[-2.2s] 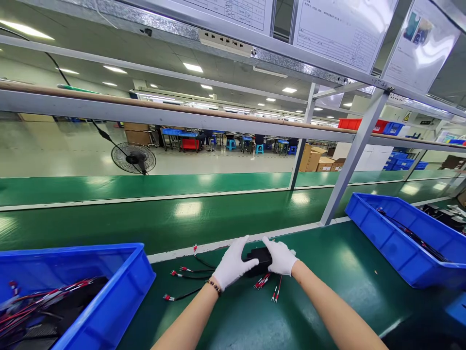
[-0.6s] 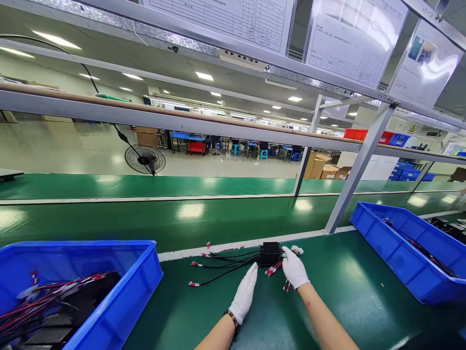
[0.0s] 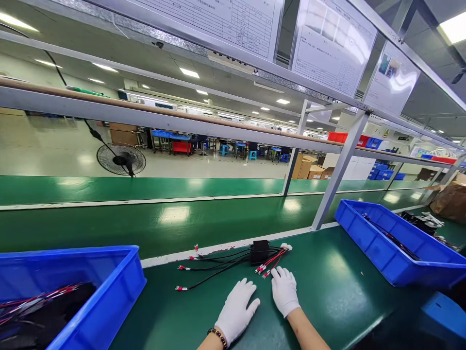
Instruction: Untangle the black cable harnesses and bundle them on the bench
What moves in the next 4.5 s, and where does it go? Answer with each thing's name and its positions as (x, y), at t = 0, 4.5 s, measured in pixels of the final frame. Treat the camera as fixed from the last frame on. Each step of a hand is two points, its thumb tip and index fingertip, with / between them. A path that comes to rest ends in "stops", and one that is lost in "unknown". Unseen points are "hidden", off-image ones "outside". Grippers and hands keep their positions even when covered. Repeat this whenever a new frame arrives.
right hand: (276, 280)/(272, 271) (295, 302)/(283, 295)

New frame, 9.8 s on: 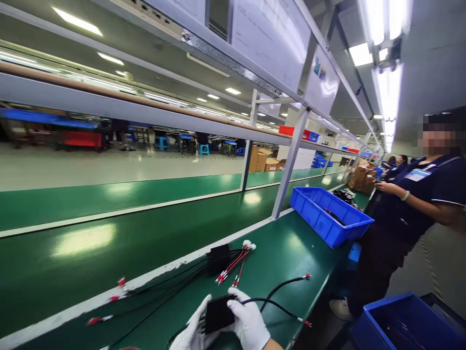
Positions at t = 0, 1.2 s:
right hand: (232, 304)/(229, 290) (231, 289)/(228, 284)

